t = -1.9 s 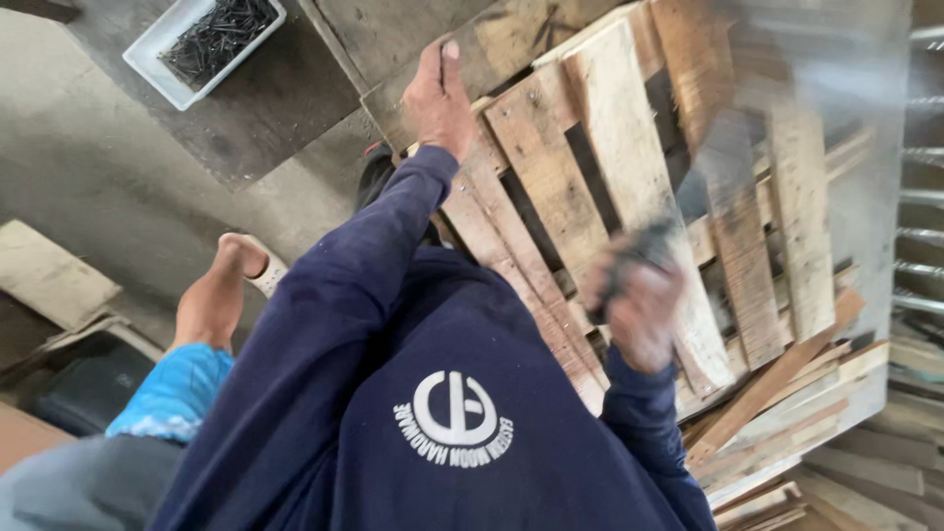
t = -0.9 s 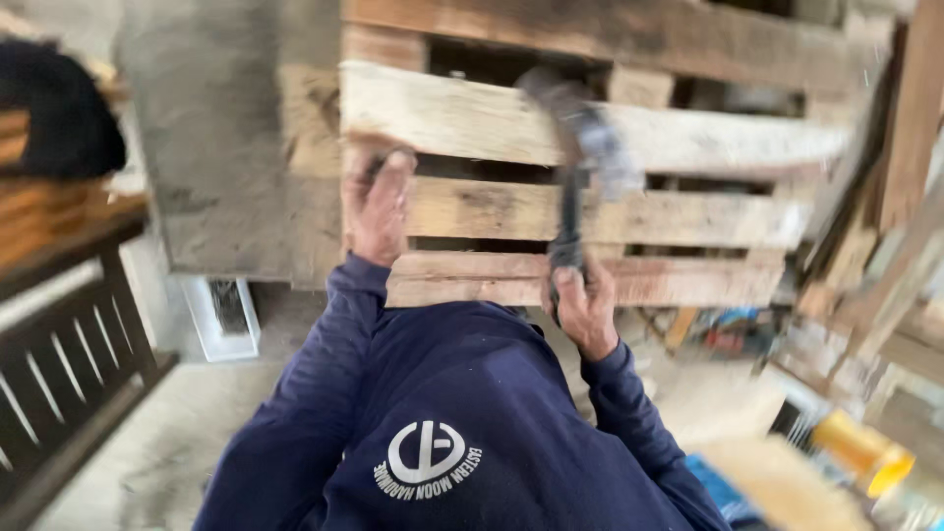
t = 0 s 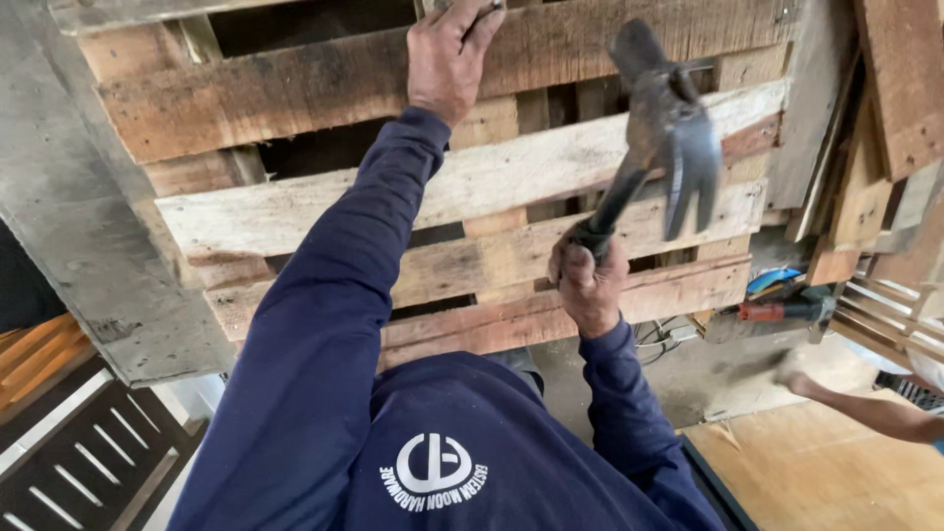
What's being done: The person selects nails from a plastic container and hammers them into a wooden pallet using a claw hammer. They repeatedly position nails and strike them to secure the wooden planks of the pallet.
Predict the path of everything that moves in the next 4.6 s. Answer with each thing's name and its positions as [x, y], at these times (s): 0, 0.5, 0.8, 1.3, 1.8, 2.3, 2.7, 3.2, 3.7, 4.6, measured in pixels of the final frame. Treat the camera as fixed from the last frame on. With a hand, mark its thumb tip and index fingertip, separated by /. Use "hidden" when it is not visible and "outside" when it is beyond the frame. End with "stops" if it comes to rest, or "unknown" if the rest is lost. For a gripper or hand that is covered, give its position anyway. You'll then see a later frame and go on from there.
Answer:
claw hammer: [622, 192] [582, 117] outside outside outside [607, 119] [552, 133] [613, 139] outside outside
bunch of nails: [479, 18] [451, 5] outside outside [434, 63] [453, 58] [424, 50] hidden hidden hidden
left hand: [500, 12]/outside [507, 29]/[495, 34] outside outside [405, 22]/[421, 10] [426, 17]/[443, 27] [460, 51]/[450, 26] [470, 50]/[467, 40] [369, 17]/[391, 14] [353, 4]/outside
right hand: [577, 250]/[565, 243] [561, 183]/[555, 188] [770, 217]/[728, 200] [867, 196]/[801, 191] [737, 204]/[690, 164] [579, 203]/[573, 202] [554, 200]/[551, 209] [597, 242]/[568, 227] [777, 373]/[728, 280] [796, 279]/[729, 243]

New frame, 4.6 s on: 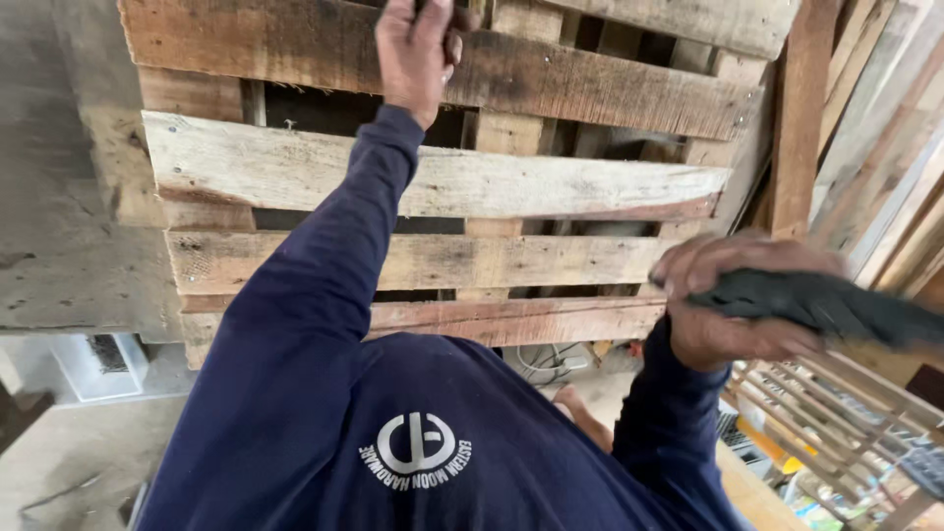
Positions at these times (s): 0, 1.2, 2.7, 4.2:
claw hammer: [878, 317] [566, 243] [755, 344] [591, 280]
bunch of nails: hidden [484, 140] [473, 97] [517, 174]
left hand: outside [518, 141]/[512, 137] [478, 102]/[471, 95] [536, 179]/[539, 169]
right hand: [766, 304]/[720, 271] [550, 298]/[534, 292] [721, 345]/[706, 334] [567, 336]/[549, 319]

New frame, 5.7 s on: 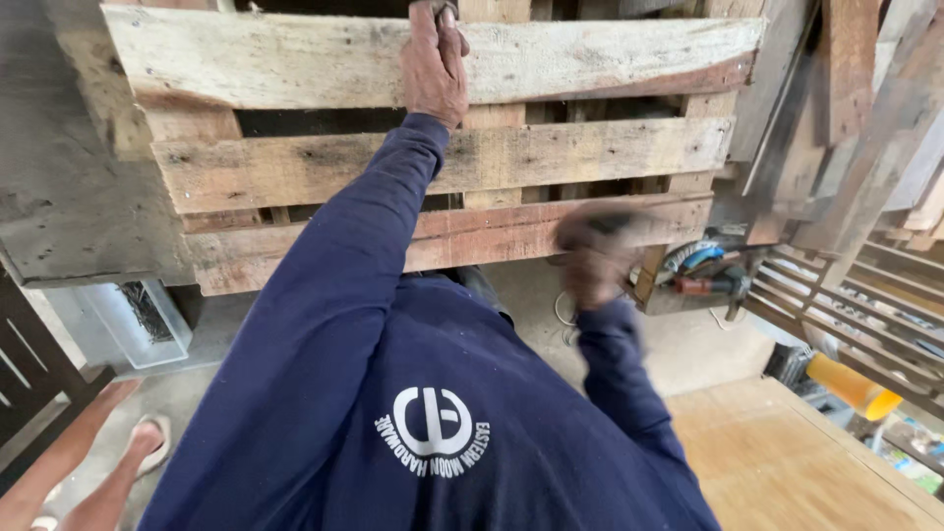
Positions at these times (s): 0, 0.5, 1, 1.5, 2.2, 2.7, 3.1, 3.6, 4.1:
claw hammer: [612, 224] [542, 227] [542, 205] [592, 178] [810, 250] [583, 183] [557, 196] [556, 199] [734, 272]
bunch of nails: [443, 12] [474, 122] hidden hidden [463, 132] [474, 142] [483, 150] [493, 168] hidden
left hand: [446, 20]/[449, 4] [515, 122]/[511, 118] [522, 140]/[523, 139] [441, 119]/[456, 112] [447, 122]/[460, 120] [440, 152]/[469, 124] [487, 154]/[474, 155] [512, 165]/[506, 162] [495, 137]/[496, 132]
right hand: [592, 232]/[581, 222] [550, 283]/[545, 281] [560, 282]/[554, 285] [614, 261]/[615, 254] [732, 372]/[702, 309] [590, 288]/[577, 287] [577, 297]/[569, 299] [577, 292]/[567, 296] [683, 369]/[652, 336]

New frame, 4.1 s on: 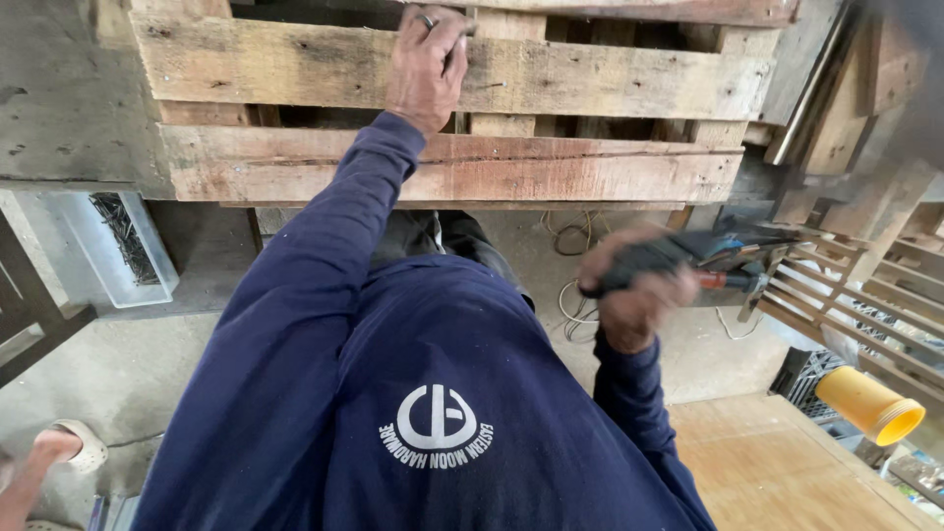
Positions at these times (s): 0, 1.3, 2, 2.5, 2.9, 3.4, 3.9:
claw hammer: [730, 240] [513, 175] [526, 148] [740, 142] [744, 117] stops
wooden pallet: [504, 27] [504, 27] [504, 27] [504, 27] [504, 27] outside outside
left hand: [467, 31]/[468, 26] [435, 2]/[424, 4] [515, 153]/[525, 134] [625, 200]/[634, 149] [605, 172]/[610, 141] [406, 146]/[441, 104] outside
right hand: [651, 284]/[620, 251] [485, 220]/[477, 236] [508, 200]/[493, 204] [731, 205]/[756, 195] [674, 221]/[677, 210] [618, 172]/[616, 142] outside

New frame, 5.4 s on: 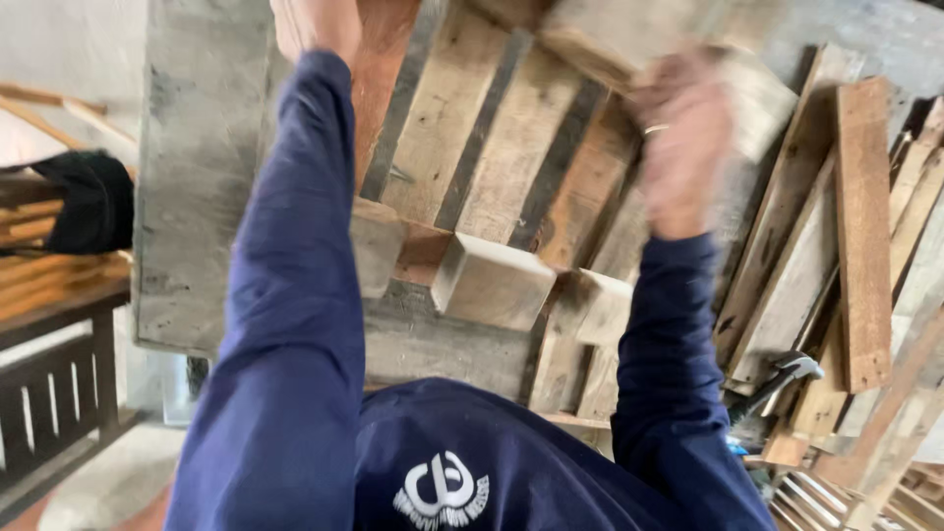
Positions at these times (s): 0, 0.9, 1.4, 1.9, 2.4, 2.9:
wooden pallet: [516, 133] [510, 100] [506, 93] [472, 227] [482, 296] [490, 322]
right hand: [703, 102]/[677, 74] [601, 223]/[651, 191] [604, 232]/[644, 206] [572, 362]/[611, 335] [596, 352]/[614, 340] [607, 379]/[624, 373]

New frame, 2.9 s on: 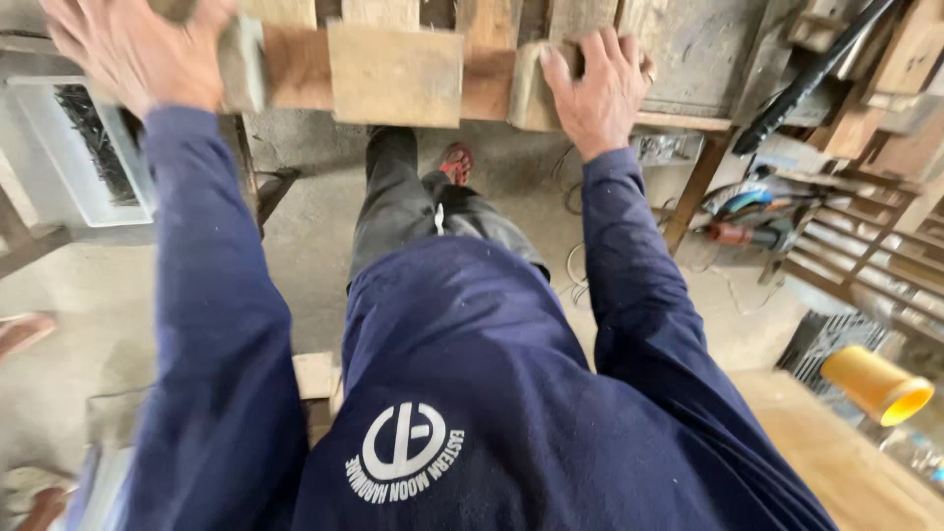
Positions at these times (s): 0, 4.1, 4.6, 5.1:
claw hammer: [811, 71] outside outside outside
wooden pallet: [395, 30] outside stops
right hand: [548, 58]/[574, 49] outside outside outside

